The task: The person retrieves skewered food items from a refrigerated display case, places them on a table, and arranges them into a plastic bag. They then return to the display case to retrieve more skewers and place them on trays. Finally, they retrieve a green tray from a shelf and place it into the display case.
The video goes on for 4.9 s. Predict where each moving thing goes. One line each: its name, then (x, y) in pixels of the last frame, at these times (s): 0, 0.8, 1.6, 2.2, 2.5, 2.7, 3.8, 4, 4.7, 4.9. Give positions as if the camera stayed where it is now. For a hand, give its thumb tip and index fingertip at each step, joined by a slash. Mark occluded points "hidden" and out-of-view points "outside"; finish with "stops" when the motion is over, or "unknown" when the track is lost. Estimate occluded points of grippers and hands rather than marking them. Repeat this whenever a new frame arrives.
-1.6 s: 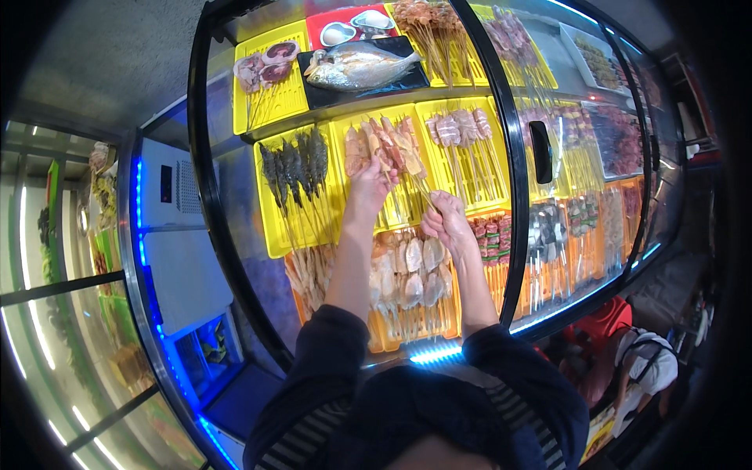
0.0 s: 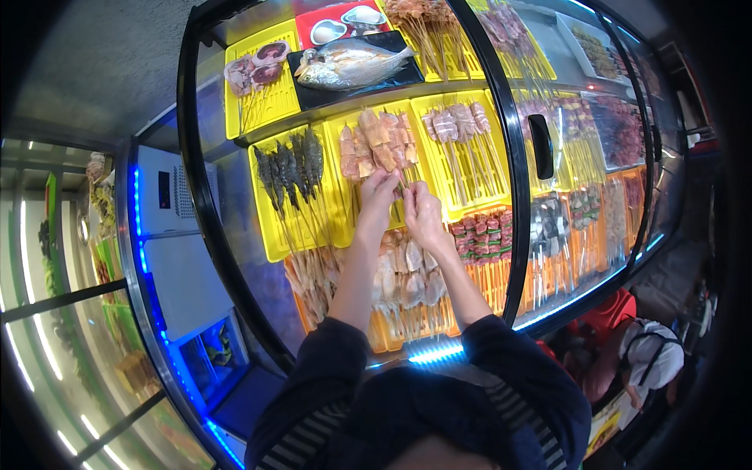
curved sliding glass door with black handle: (572, 160) (572, 160) (575, 154) (474, 214) (344, 258) (309, 300) hidden hidden outside outside
hinged metal fridge cabinet door: (247, 402) (247, 402) (247, 402) (247, 402) (247, 402) (247, 402) (247, 402) (247, 402) (276, 411) (268, 407)
left hand: (394, 171)/(394, 169) (375, 194)/(368, 182) (238, 275)/(220, 262) (251, 257)/(230, 245) (251, 255)/(234, 241) (254, 252)/(233, 240) (354, 434)/(360, 432) (378, 445)/(386, 440) (407, 414)/(413, 401) (411, 416)/(416, 409)
right hand: (408, 190)/(412, 192) (414, 206)/(420, 201) (543, 127)/(547, 136) (407, 131)/(425, 134) (302, 155)/(329, 153) (260, 168)/(285, 166) (252, 424)/(247, 419) (267, 443)/(259, 443) (280, 436)/(272, 431) (278, 431)/(274, 428)

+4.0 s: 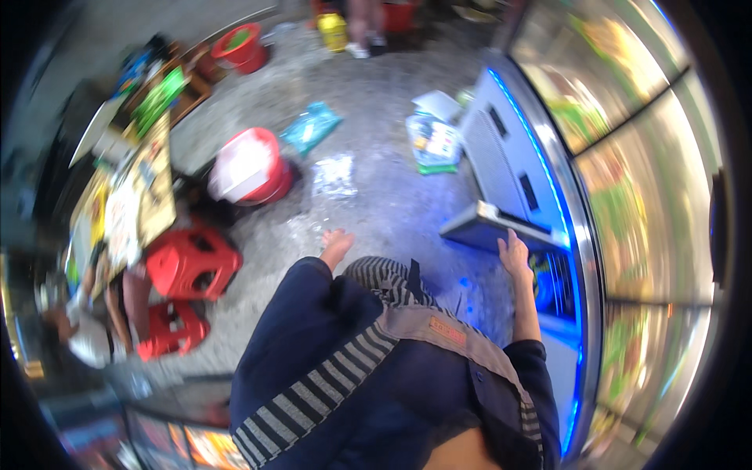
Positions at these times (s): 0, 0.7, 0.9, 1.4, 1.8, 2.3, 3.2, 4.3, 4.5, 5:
hinged metal fridge cabinet door: (491, 230) (483, 234) (493, 246) (512, 276) (546, 290) (546, 290) (546, 290) hidden hidden hidden
tall sliding glass fridge door: (587, 70) (587, 70) (587, 70) (587, 70) (587, 70) (587, 70) (587, 70) (587, 70) (625, 26) (629, 43)
left hand: (352, 238)/(344, 234) (331, 320)/(328, 326) (325, 306)/(320, 306) (310, 282)/(306, 275) (338, 262)/(337, 259) (340, 254)/(339, 248) (363, 248)/(366, 241) (390, 158)/(386, 158) (378, 172)/(373, 170) (413, 141)/(407, 140)
right hand: (500, 241)/(510, 231) (481, 211)/(490, 209) (483, 227)/(488, 223) (490, 313)/(498, 301) (497, 355)/(500, 358) (526, 246)/(526, 230) unknown

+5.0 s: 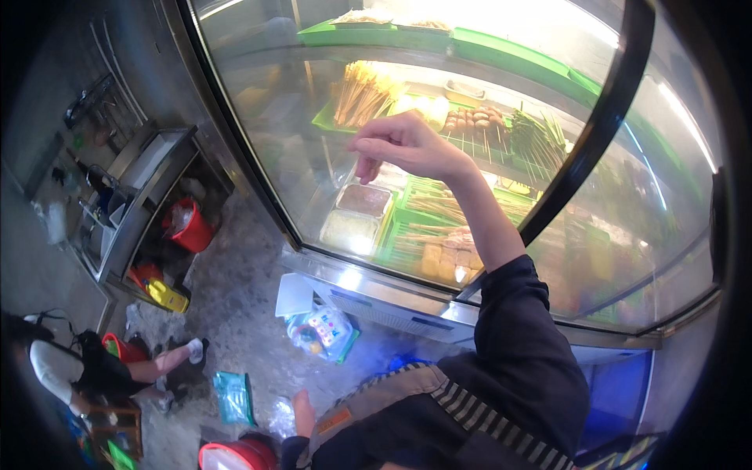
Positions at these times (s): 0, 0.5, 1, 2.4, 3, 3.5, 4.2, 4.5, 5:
tall sliding glass fridge door: (405, 129) (422, 168) (436, 167) (533, 211) (574, 276) hidden hidden hidden hidden
left hand: (313, 398)/(308, 395) (318, 436)/(315, 432) (321, 432)/(318, 426) (329, 423)/(324, 419) (315, 398)/(314, 392) (327, 405)/(326, 406) outside outside outside
right hand: (363, 147)/(355, 157) (428, 138)/(410, 145) (254, 147)/(262, 159) (423, 216)/(431, 204) (486, 229)/(486, 207) (539, 217)/(549, 205) (296, 406)/(293, 401) outside outside

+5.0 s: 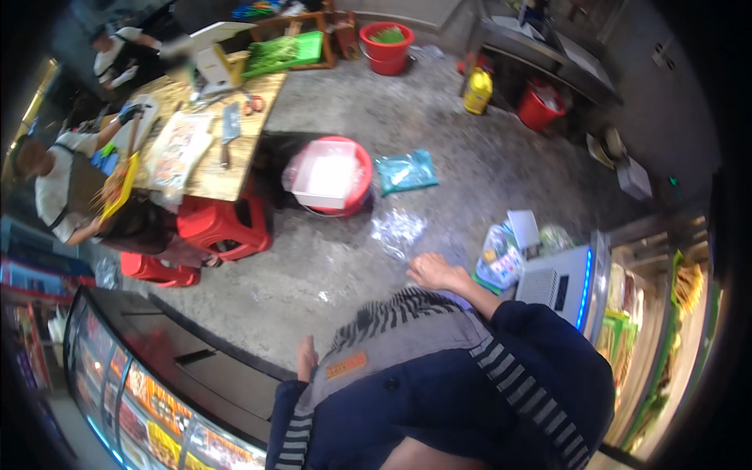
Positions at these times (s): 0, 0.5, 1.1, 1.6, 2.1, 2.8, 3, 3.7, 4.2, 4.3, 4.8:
left hand: (313, 349)/(312, 337) (330, 292)/(327, 294) (315, 289)/(313, 289) (327, 257)/(321, 254) (353, 225)/(357, 223) (439, 147)/(444, 149) (447, 137)/(451, 139) (565, 159)/(563, 162) (570, 152)/(569, 153) (577, 156)/(576, 157) (635, 202)/(635, 201)
right hand: (409, 274)/(419, 271) (463, 142)/(463, 130) (455, 21)/(466, 5) (486, 46)/(506, 30) (577, 124)/(595, 109) (601, 203)/(605, 208) (603, 188)/(605, 194) (625, 207)/(625, 214) (646, 205)/(645, 210) (647, 212)/(645, 217) (608, 248)/(606, 253)

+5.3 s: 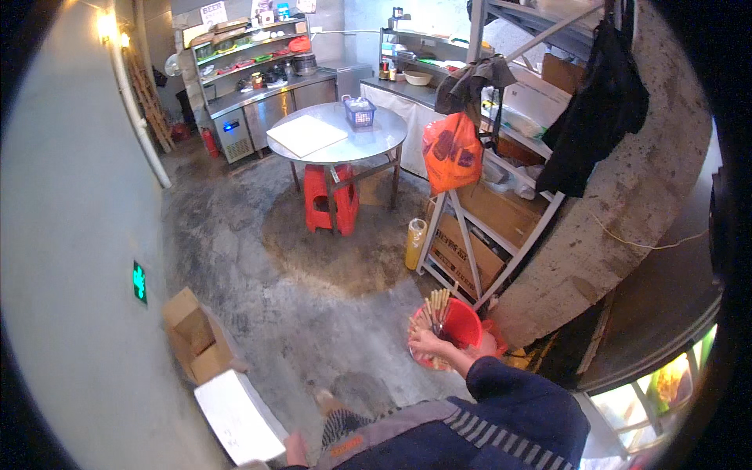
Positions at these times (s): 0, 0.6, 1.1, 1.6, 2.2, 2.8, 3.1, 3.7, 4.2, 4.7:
left hand: (300, 432)/(300, 433) (262, 293)/(263, 297) (283, 99)/(292, 88) (316, 97)/(325, 93) (400, 133)/(402, 135) (454, 110)/(457, 108) (453, 87)/(453, 90) (451, 67)/(456, 74) (453, 51)/(459, 54) (459, 52)/(465, 60)
right hand: (411, 343)/(413, 347) (393, 367)/(398, 366) (316, 220)/(321, 226) (363, 257)/(364, 265) (406, 151)/(409, 152) (445, 143)/(447, 145) (459, 127)/(460, 129) (457, 126)/(458, 128) (456, 101)/(457, 102) (467, 73)/(467, 74)

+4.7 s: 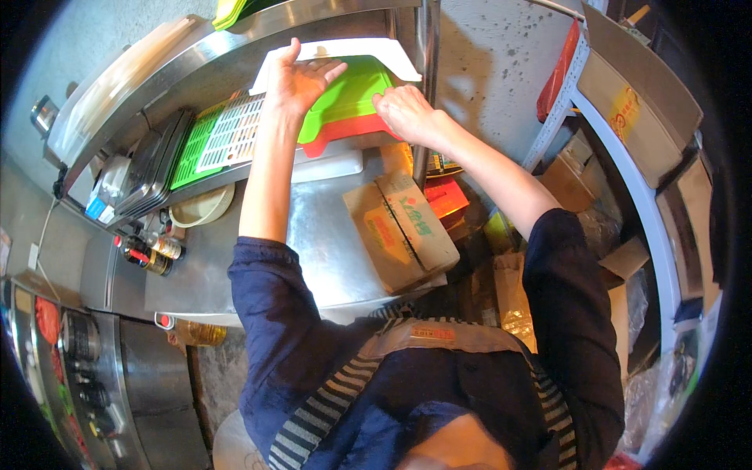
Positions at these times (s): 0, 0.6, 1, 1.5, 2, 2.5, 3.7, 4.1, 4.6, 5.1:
white plastic tray: (341, 54) (341, 41) (338, 39) (337, 38) (345, 104) hidden hidden hidden hidden hidden
lime green plastic tray: (347, 92) (340, 79) (331, 78) (351, 111) (573, 200) (635, 357) outside hidden hidden hidden
left hand: (299, 40)/(323, 52) (292, 29)/(322, 36) (292, 29)/(319, 31) (298, 34)/(312, 33) (305, 129)/(319, 126) (538, 270)/(541, 263) outside outside unknown
right hand: (388, 109)/(393, 112) (377, 96)/(379, 94) (359, 96)/(361, 92) (418, 124)/(413, 112) (596, 269)/(591, 261) (606, 401)/(614, 390) outside outside unknown

